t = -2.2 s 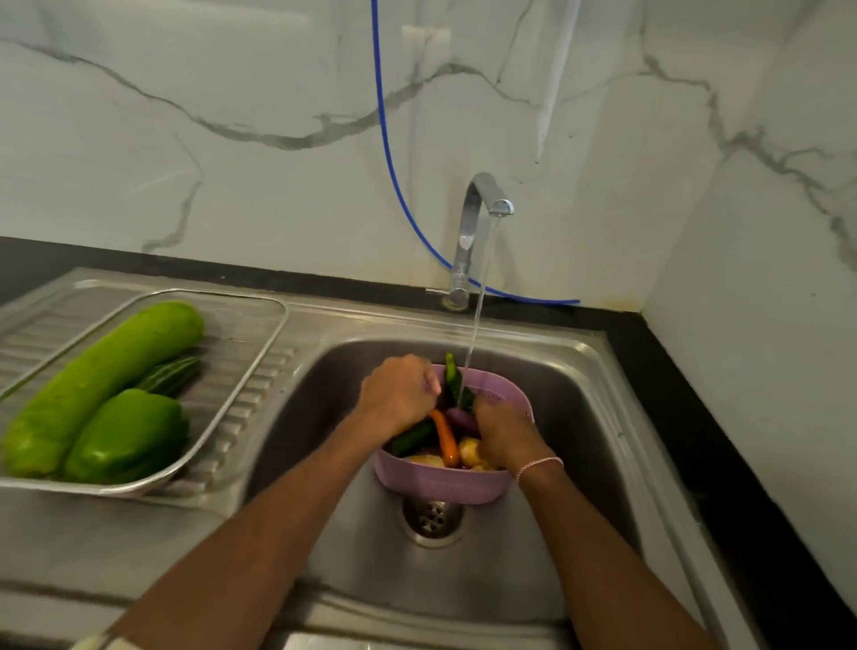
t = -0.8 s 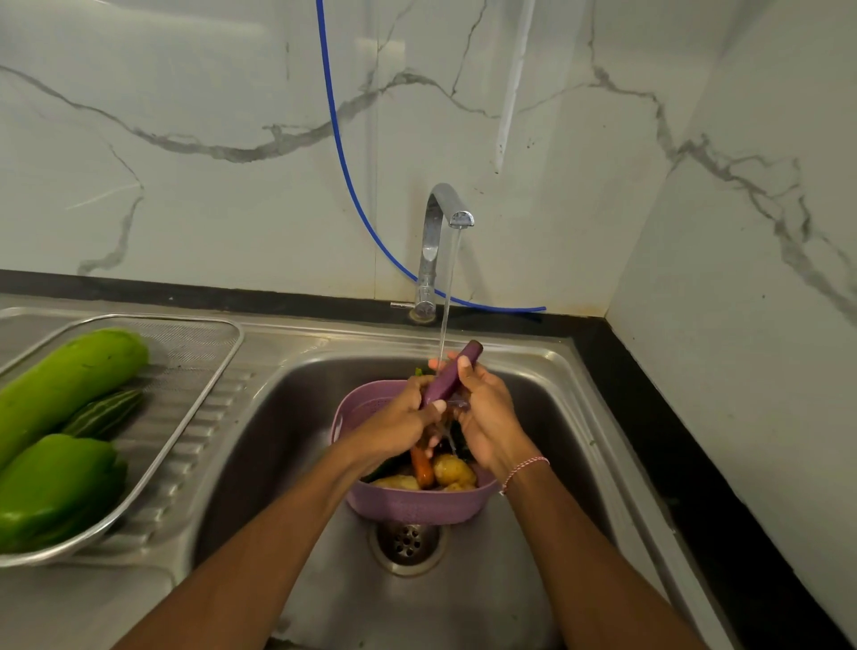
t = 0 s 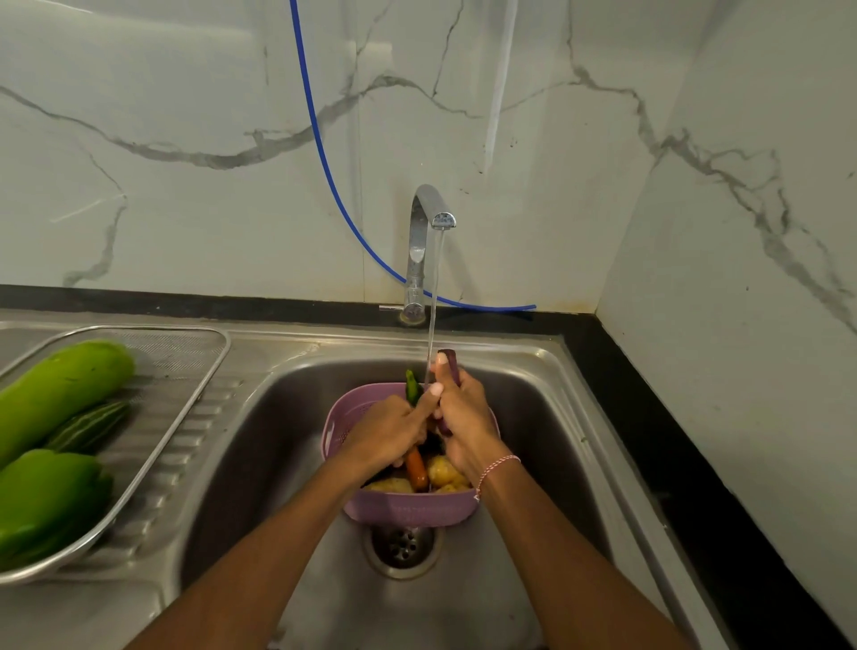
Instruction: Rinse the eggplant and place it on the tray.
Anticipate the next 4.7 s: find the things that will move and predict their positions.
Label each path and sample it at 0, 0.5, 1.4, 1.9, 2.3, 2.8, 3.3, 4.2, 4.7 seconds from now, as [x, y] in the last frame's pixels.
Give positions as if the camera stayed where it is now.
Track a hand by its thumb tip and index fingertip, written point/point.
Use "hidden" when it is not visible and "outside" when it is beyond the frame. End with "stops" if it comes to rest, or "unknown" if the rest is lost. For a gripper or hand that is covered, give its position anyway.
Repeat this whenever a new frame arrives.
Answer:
slender purple eggplant: [449, 370] [425, 376] [421, 410] [412, 392] [413, 413] [412, 401] [411, 404] [435, 447] [426, 423]
left hand: [437, 384]/[417, 443] [399, 377]/[409, 409] [434, 419]/[437, 371] [428, 402]/[423, 392] [422, 388]/[428, 411] [408, 368]/[433, 396] [405, 375]/[417, 388] [437, 437]/[437, 438] [424, 411]/[428, 432]
right hand: [442, 358]/[428, 364] [431, 364]/[415, 385] [407, 385]/[407, 375] [430, 372]/[418, 378] [425, 374]/[427, 377] [414, 377]/[413, 367] [398, 397]/[390, 382] [436, 359]/[416, 382] [427, 373]/[427, 370]

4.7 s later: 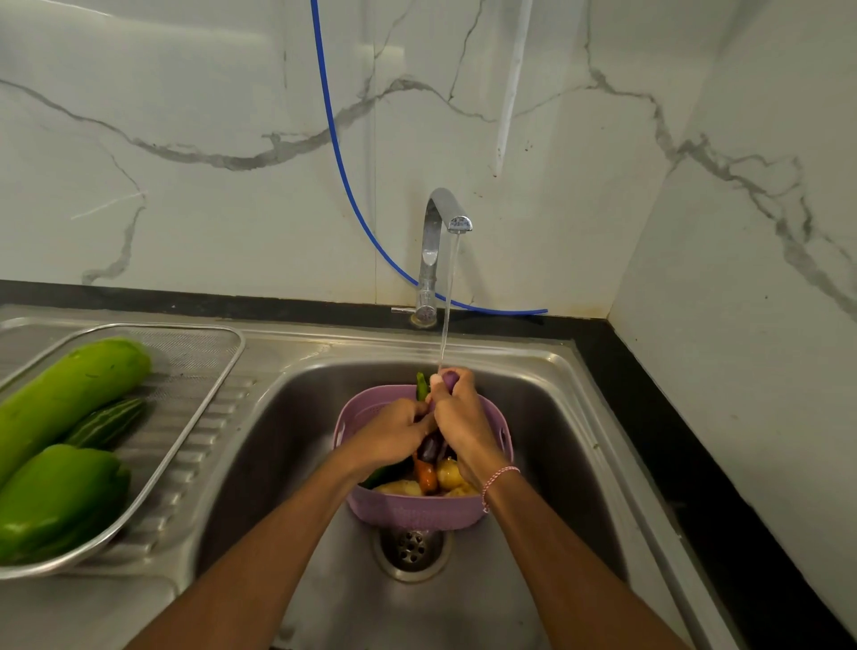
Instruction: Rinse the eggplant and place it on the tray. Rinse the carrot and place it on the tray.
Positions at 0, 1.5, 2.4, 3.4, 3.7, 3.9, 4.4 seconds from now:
slender purple eggplant: [437, 426] [383, 398] [134, 383] [136, 424] stops
orange carrot: [426, 473] [426, 473] [426, 473] [426, 473] [415, 451] [421, 440] [434, 415]
left hand: [436, 414]/[439, 434] [378, 423]/[363, 400] [157, 377]/[135, 340] [365, 378]/[370, 382] [390, 434]/[399, 440] [391, 420]/[398, 420] [443, 413]/[431, 420]
right hand: [439, 376]/[439, 372] [381, 394]/[390, 369] [382, 404]/[372, 394] [436, 444]/[443, 451] [413, 482]/[405, 467] [416, 466]/[411, 449] [441, 377]/[444, 416]

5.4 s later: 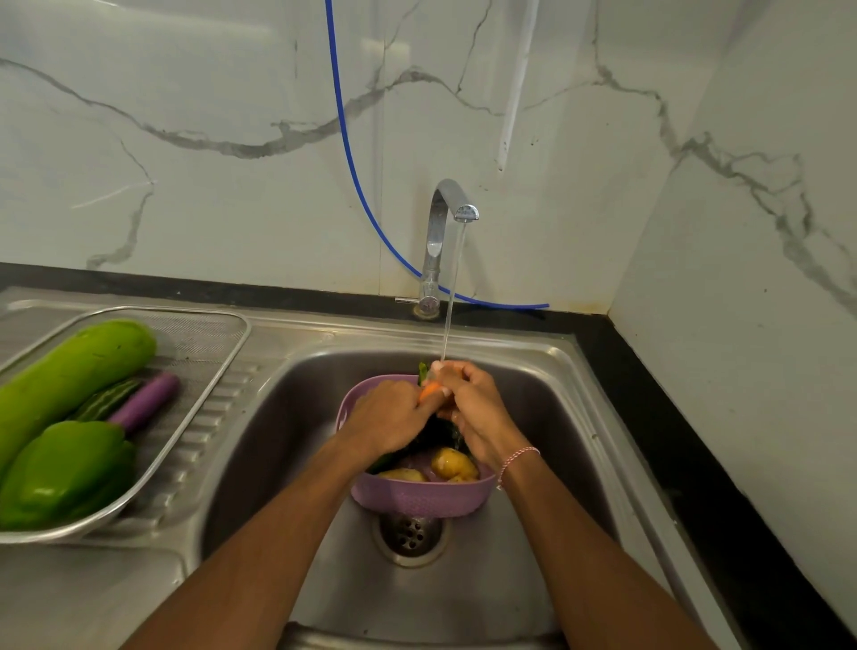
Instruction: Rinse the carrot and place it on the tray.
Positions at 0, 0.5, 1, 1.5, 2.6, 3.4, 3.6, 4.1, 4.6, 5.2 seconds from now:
orange carrot: [430, 393] [443, 383] [431, 387] [443, 394] [436, 381] [432, 375] [420, 379] [431, 386] [434, 409] [421, 391]
left hand: [443, 382]/[424, 421] [447, 400]/[446, 405] [442, 382]/[438, 419] [448, 411]/[439, 426] [447, 390]/[449, 385] [440, 377]/[452, 380] [434, 371]/[447, 391] [438, 392]/[443, 407] [432, 371]/[432, 424] [406, 376]/[415, 366]
right hand: [436, 366]/[431, 367] [429, 376]/[433, 359] [439, 357]/[427, 365] [450, 350]/[440, 341] [431, 360]/[431, 348] [422, 367]/[425, 351] [425, 358]/[416, 366] [429, 360]/[420, 359] [438, 359]/[427, 384] [431, 406]/[449, 400]

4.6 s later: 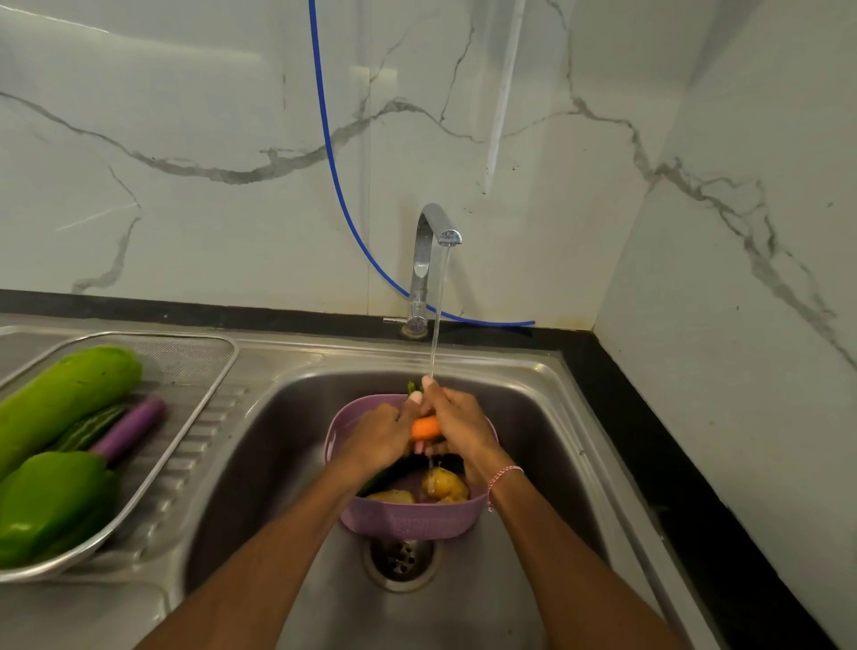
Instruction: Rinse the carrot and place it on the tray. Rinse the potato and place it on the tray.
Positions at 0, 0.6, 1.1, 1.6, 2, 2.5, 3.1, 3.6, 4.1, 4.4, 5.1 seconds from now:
orange carrot: [423, 429] [410, 411] [358, 389] [90, 371] [64, 429] [82, 430] stops
yellow potato: hidden hidden [349, 452] [349, 452] [349, 452] [349, 452] hidden hidden [412, 410] [420, 403] [423, 396]
left hand: [420, 391]/[422, 444] [394, 396]/[403, 386] [349, 372]/[355, 356] [47, 409]/[46, 387] outside/[35, 448] [240, 391]/[286, 386] [387, 456]/[384, 438] [370, 441]/[373, 419] [416, 416]/[403, 396] [416, 414]/[411, 394] [417, 399]/[421, 381]
right hand: [426, 379]/[416, 404] [420, 426]/[438, 419] [361, 400]/[352, 391] [128, 356]/[134, 337] [98, 424]/[93, 406] [332, 378]/[319, 377] [446, 433]/[439, 445] [443, 427]/[437, 438] [429, 386]/[424, 394] [411, 394]/[413, 376] [422, 376]/[424, 363]

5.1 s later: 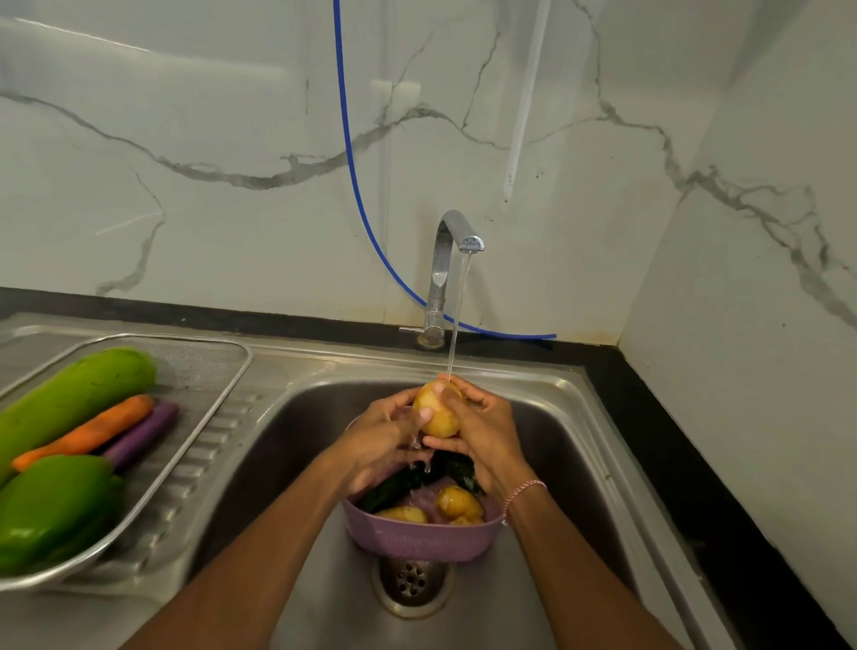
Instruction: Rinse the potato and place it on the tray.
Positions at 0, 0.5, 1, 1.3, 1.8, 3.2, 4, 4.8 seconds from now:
left hand: [432, 412]/[436, 394] [426, 380]/[436, 377] [433, 388]/[445, 373] [409, 365]/[437, 372] [431, 384]/[441, 378] [419, 382]/[430, 391] [441, 398]/[456, 391] [434, 387]/[444, 391]
right hand: [437, 389]/[440, 374] [429, 392]/[425, 366] [445, 381]/[435, 376] [430, 386]/[427, 372] [445, 383]/[433, 372] [422, 401]/[419, 380] [465, 383]/[446, 387] [444, 388]/[438, 382]

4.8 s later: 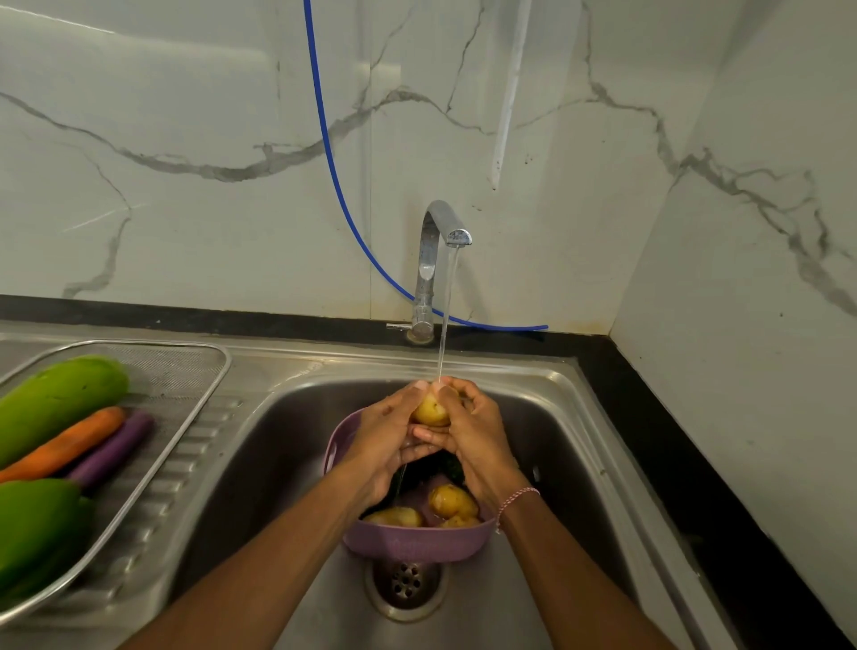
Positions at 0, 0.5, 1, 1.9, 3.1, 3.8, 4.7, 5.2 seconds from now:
yellow potato: [431, 409] [436, 418] [391, 403] [378, 399] [126, 428] [119, 457] stops
yellow potato: [451, 501] [451, 501] [451, 501] [451, 501] hidden [446, 502] [426, 403] [432, 411]
left hand: [424, 387]/[435, 390] [434, 403]/[441, 408] [409, 386]/[389, 395] [396, 420]/[378, 378] [128, 444]/[70, 454] [369, 409]/[352, 408] [426, 410]/[433, 405] [435, 418]/[443, 395]
right hand: [435, 388]/[429, 381] [451, 386]/[428, 394] [424, 436]/[436, 435] [465, 382]/[467, 376] [170, 386]/[140, 352] [436, 488]/[436, 484] [430, 397]/[422, 380] [428, 389]/[425, 395]

